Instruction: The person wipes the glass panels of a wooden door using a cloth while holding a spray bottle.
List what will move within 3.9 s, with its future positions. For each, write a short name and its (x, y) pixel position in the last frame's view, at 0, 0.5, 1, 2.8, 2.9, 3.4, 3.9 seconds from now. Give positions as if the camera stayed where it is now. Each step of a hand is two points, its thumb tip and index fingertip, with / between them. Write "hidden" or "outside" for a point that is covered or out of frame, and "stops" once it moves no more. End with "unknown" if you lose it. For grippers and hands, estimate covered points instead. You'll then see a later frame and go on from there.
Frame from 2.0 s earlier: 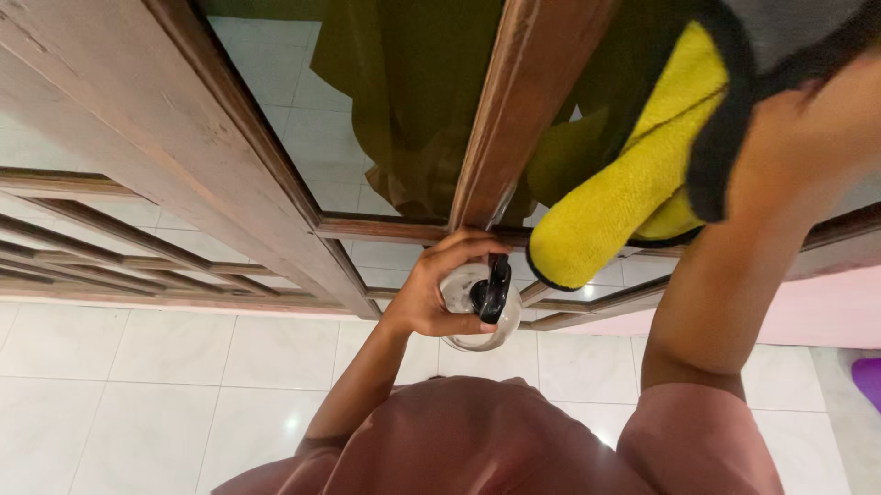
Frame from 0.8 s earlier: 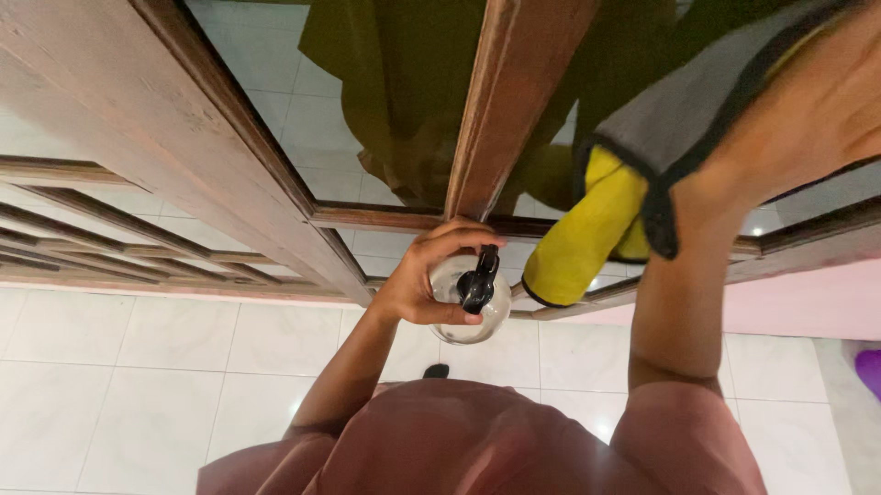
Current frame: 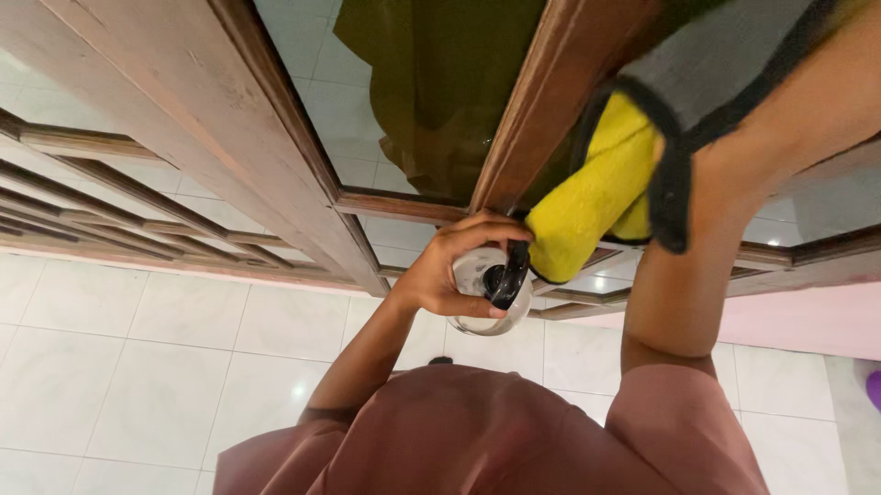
yellow and gray cloth: (647, 144) (592, 200) (650, 143) hidden (707, 186) (616, 245) hidden
right hand: (752, 46)/outside (541, 211)/(559, 174) (769, 37)/outside unknown

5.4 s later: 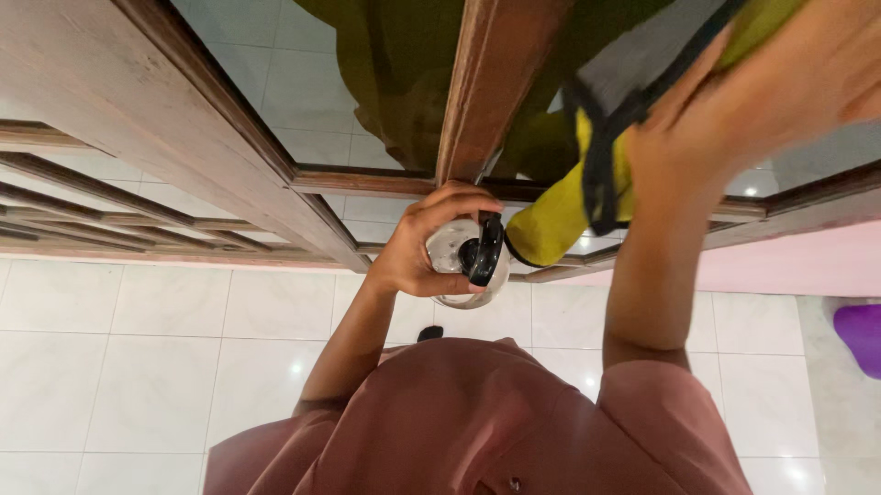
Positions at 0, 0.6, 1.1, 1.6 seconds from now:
yellow and gray cloth: (619, 124) (641, 134) (584, 204) (593, 116)
right hand: (681, 60)/(822, 4) (727, 12)/outside (554, 196)/(574, 162) (565, 79)/outside

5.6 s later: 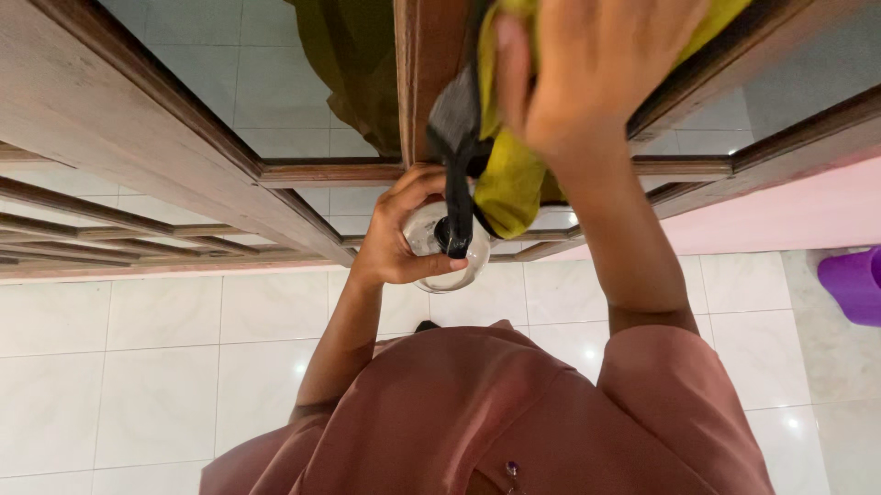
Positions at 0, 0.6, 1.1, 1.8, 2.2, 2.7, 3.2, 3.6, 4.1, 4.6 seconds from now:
clear spray bottle with black trigger: (446, 243) (497, 260) (556, 278) (614, 328) (625, 324) (626, 325) (582, 264) (478, 190) (444, 170) (446, 173)
yellow and gray cloth: (530, 103) (641, 159) (711, 362) (725, 486) (741, 490) outside (721, 358) (632, 156) (572, 42) (539, 82)
left hand: (463, 263)/(461, 185) (504, 282)/(506, 199) (563, 305)/(596, 244) (617, 357)/(674, 300) (627, 354)/(688, 298) (628, 354)/(691, 301) (582, 290)/(631, 222) (493, 210)/(495, 120) (467, 186)/(438, 104) (473, 188)/(448, 105)
right hand: (499, 64)/outside (663, 161)/(680, 123) (708, 372)/(772, 362) outside outside outside (692, 368)/(780, 378) (637, 170)/(696, 132) (624, 8)/outside (500, 74)/(540, 21)

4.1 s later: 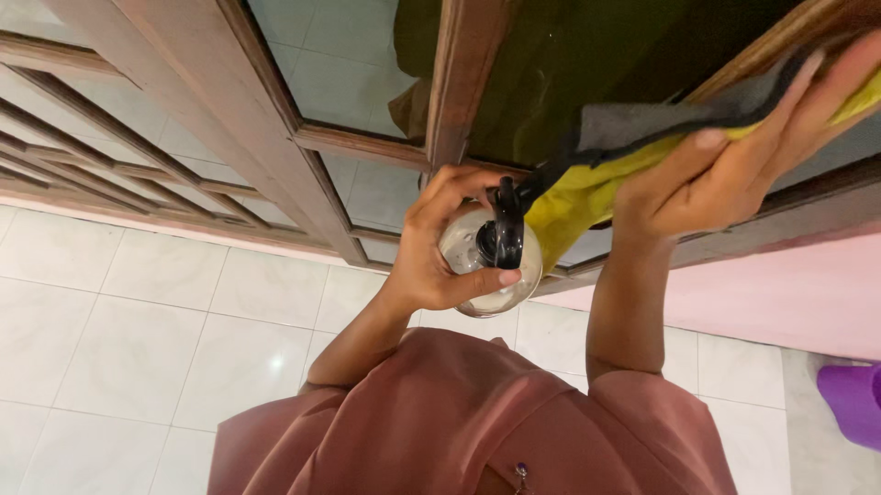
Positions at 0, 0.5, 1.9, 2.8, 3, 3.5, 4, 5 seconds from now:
clear spray bottle with black trigger: (493, 253) (494, 257) (464, 272) (462, 276) stops
yellow and gray cloth: (661, 144) (602, 168) (576, 162) (615, 141) (608, 126) (662, 99) (569, 181) (594, 91)
left hand: (514, 274)/(500, 181) (522, 278)/(511, 185) (484, 298)/(478, 209) (482, 299)/(476, 214) (482, 301)/(476, 215) (478, 300)/(473, 220) (475, 299)/(468, 217) (480, 306)/(475, 222)
right hand: (732, 125)/(814, 52) (563, 151)/(616, 107) (537, 144)/(557, 87) (606, 135)/(660, 77) (666, 87)/(759, 3) (660, 69)/outside (527, 149)/(553, 86) outside

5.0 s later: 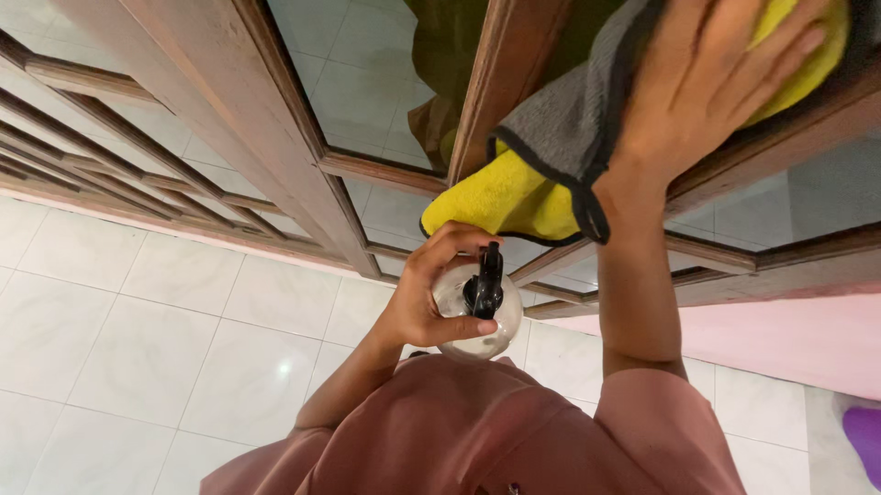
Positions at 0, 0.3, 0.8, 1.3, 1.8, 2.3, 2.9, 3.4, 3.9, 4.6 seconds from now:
yellow and gray cloth: (613, 131) (550, 207) (578, 157) (624, 121) (570, 215) (531, 202) (610, 126) (614, 166) (572, 196) (580, 162)
right hand: (669, 35)/outside (551, 189)/(562, 148) (574, 129)/(612, 86) (652, 72)/(714, 13) (549, 200)/(595, 164) (516, 175)/(550, 136) (586, 71)/(690, 38) (596, 146)/(674, 107) (546, 164)/(573, 126) (546, 135)/(620, 93)

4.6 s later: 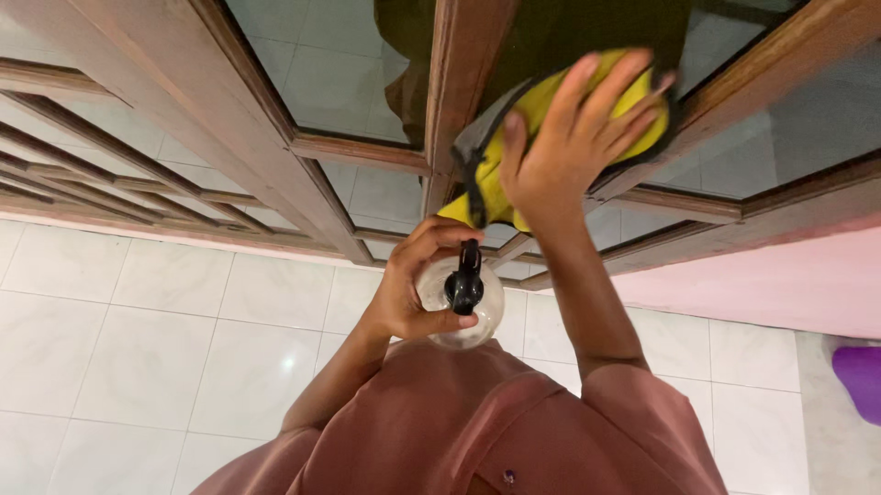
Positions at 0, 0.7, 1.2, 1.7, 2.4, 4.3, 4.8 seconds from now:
clear spray bottle with black trigger: (460, 296) (455, 298) (460, 299) (460, 303) (458, 303) (468, 312) (466, 307)
yellow and gray cloth: (557, 135) (580, 126) (525, 164) (544, 97) (560, 91) (564, 101) (539, 151)
left hand: (473, 324)/(475, 240) (469, 321)/(469, 240) (473, 324)/(478, 240) (476, 328)/(479, 244) (472, 328)/(474, 243) (478, 340)/(491, 260) (473, 337)/(486, 257)
right hand: (520, 110)/(593, 58) (553, 104)/(631, 57) (490, 142)/(514, 87) (531, 27)/outside (543, 46)/outside (563, 31)/outside (508, 127)/(555, 74)

